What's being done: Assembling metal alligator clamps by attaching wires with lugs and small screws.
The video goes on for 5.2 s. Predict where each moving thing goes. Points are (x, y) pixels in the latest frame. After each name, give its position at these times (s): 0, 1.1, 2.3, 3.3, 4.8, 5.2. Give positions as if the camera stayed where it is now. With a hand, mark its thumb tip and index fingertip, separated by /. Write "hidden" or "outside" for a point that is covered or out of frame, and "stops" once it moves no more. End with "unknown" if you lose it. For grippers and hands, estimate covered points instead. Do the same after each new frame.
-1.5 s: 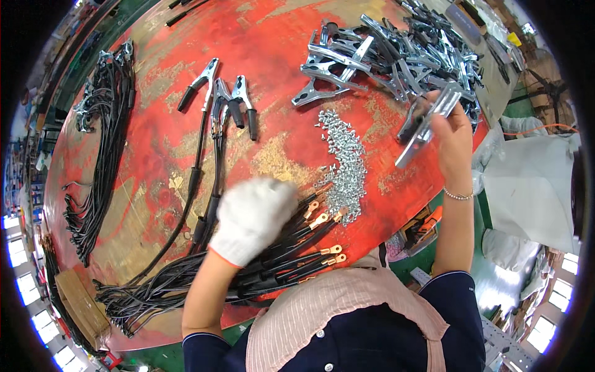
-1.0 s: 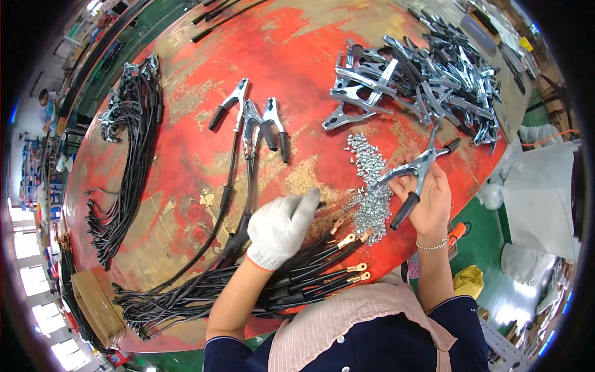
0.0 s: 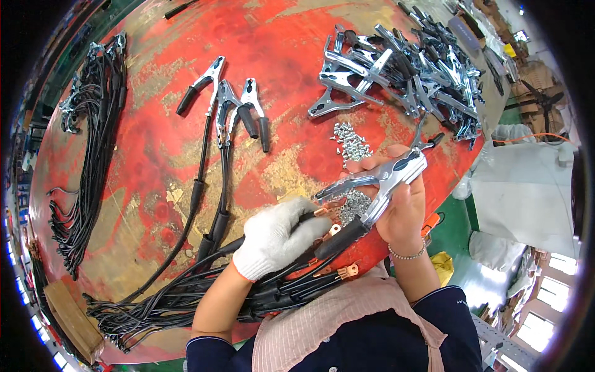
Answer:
metal alligator clamp with black grip: (383, 186) (378, 200) (373, 201) (284, 154) (338, 164) (339, 165)
black cable with copper lug: (228, 247) (231, 247) (232, 258) (230, 266) (231, 258) (231, 259)
left hand: (322, 222)/(315, 216) (326, 212)/(314, 213) (325, 224)/(326, 212) (289, 183)/(289, 169) (308, 205)/(305, 182) (308, 206)/(304, 184)
right hand: (398, 186)/(389, 146) (393, 206)/(378, 160) (334, 193)/(334, 187) (334, 206)/(335, 198) (313, 196)/(316, 181) (313, 201)/(316, 186)

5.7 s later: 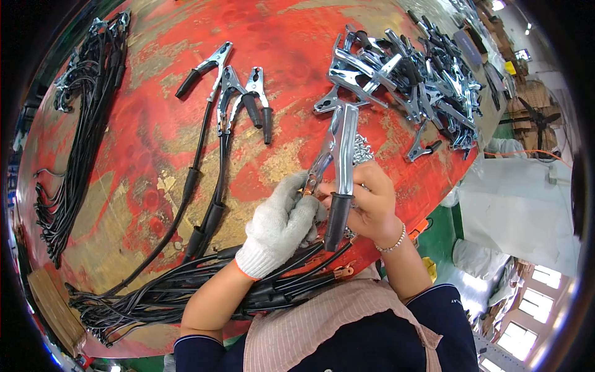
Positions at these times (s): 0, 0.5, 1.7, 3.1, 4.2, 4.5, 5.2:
metal alligator clamp with black grip: (341, 163) (308, 140) (263, 69) stops
metal alligator clamp with black grip: (419, 148) (419, 148) (402, 184) (388, 201) (363, 202) (324, 168) (368, 193)
black cable with copper lug: (228, 253) (228, 248) (191, 184) stops
black cable with copper lug: hidden hidden (201, 244) (228, 262) (232, 256) (230, 259) (236, 262)
left hand: (310, 202)/(307, 179) (288, 180)/(281, 153) (278, 197)/(273, 184) (322, 212)/(312, 211) (314, 204)/(316, 190) (305, 187)/(312, 184) (322, 210)/(323, 199)
right hand: (324, 204)/(322, 181) (378, 179)/(375, 163) (429, 173)/(407, 161) (401, 208)/(391, 170) (378, 212)/(377, 174) (409, 162)/(415, 156) (360, 185)/(358, 173)

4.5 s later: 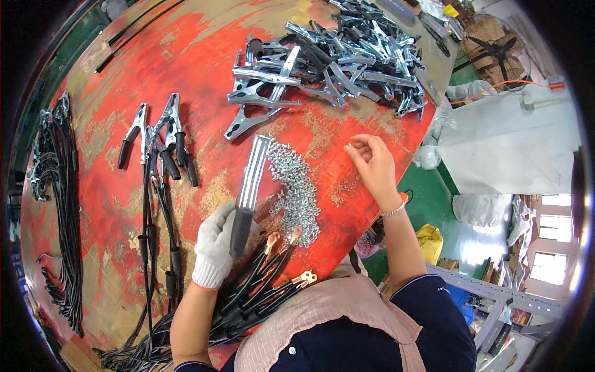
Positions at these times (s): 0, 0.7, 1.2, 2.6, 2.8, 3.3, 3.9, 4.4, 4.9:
metal alligator clamp with black grip: (249, 191) (293, 202) (299, 206) (247, 193) (258, 188) (260, 183) (259, 187) stops
left hand: (238, 214)/(247, 207) (254, 232)/(256, 220) (256, 236)/(252, 213) (236, 224)/(240, 208) (241, 226)/(242, 206) (240, 226)/(239, 205) stops
right hand: (344, 150)/(351, 141) (286, 196)/(280, 186) (287, 209)/(279, 201) (317, 158)/(319, 152) (284, 190)/(283, 180) (252, 212)/(245, 205) (246, 218)/(244, 206) (250, 221)/(242, 210) (259, 226)/(245, 213)

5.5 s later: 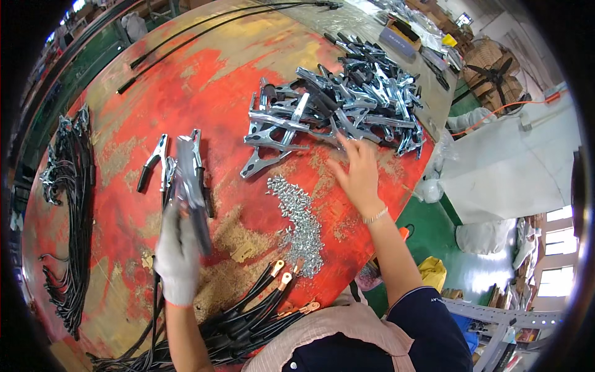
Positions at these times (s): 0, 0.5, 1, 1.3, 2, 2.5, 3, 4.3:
metal alligator clamp with black grip: (191, 184) (157, 157) stops
metal alligator clamp with black grip: (346, 130) (343, 124) (355, 131) (362, 143) (293, 242) (284, 257) (279, 257) (246, 221)
black cable with copper lug: (167, 284) (163, 262) stops
left hand: (188, 221)/(179, 204) (220, 258)/(214, 247) (240, 269)/(236, 258) (231, 252)/(224, 241) (253, 266)/(250, 266) (250, 265)/(245, 269) (249, 263)/(245, 266) (234, 245)/(242, 244)
right hand: (329, 164)/(338, 143) (337, 135)/(347, 120) (355, 126)/(363, 132) (374, 138)/(369, 139) (322, 217)/(311, 212) (311, 250)/(306, 231) (308, 250)/(302, 231) (273, 195)/(273, 188)

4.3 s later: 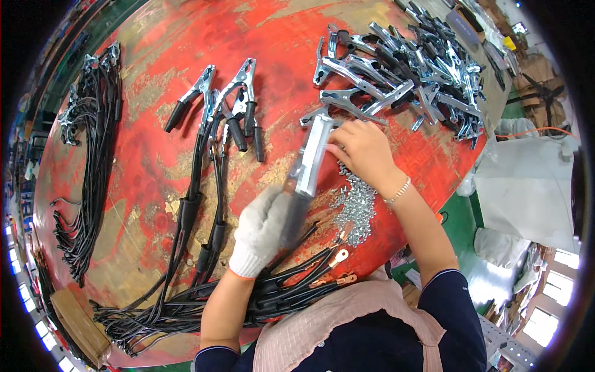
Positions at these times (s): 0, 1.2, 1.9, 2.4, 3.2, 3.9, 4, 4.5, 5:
metal alligator clamp with black grip: (306, 172) (364, 213) (268, 167) (295, 177) (330, 178) (331, 178) stops
left hand: (284, 198)/(291, 197) (314, 233)/(319, 227) (276, 200)/(287, 191) (283, 204)/(294, 192) (297, 216)/(301, 197) stops
right hand: (333, 148)/(334, 141) (320, 207)/(320, 210) (343, 206)/(341, 200) (334, 203)/(336, 195) (307, 207)/(307, 198) (307, 211)/(309, 199) (307, 209)/(309, 198) (316, 221)/(309, 202) (307, 209)/(305, 198)

